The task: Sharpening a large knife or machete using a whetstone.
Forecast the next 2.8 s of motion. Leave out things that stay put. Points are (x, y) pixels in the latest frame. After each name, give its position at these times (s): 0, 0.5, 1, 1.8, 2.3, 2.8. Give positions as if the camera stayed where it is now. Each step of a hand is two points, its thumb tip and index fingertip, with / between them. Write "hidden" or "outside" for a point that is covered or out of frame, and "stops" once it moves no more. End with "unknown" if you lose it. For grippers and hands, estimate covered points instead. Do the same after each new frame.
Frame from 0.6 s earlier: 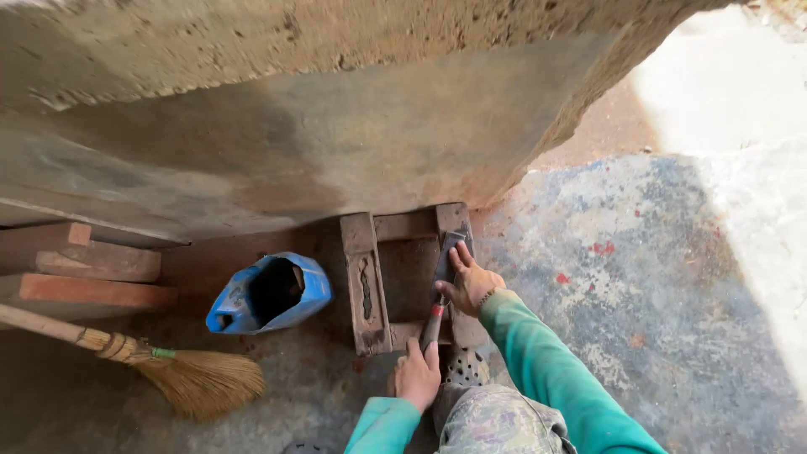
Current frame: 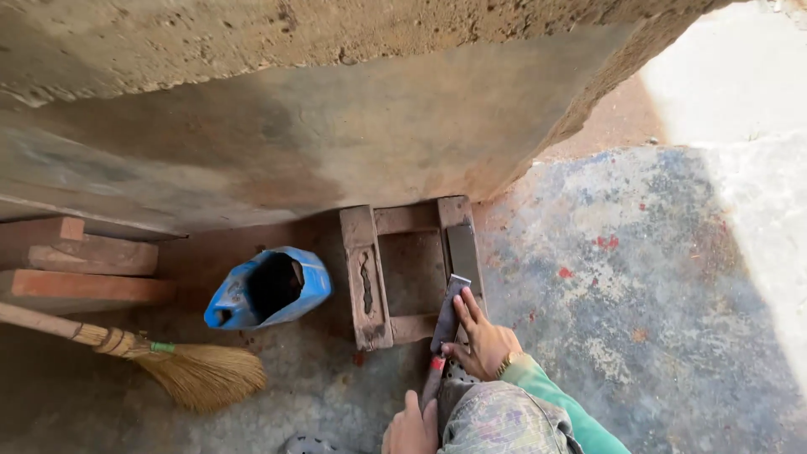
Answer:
large flat steel blade with red-banded handle: (440, 351) (445, 312) (446, 300) (443, 296) (445, 339) (440, 353)
left hand: (432, 407)/(411, 404) (434, 357)/(421, 360) (438, 348)/(420, 351) (434, 344)/(416, 338) (434, 388)/(413, 378) (432, 406)/(412, 406)
right hand: (448, 348)/(459, 298) (446, 304)/(464, 260) (446, 290)/(463, 250) (440, 296)/(462, 249) (443, 352)/(469, 285) (443, 377)/(458, 298)

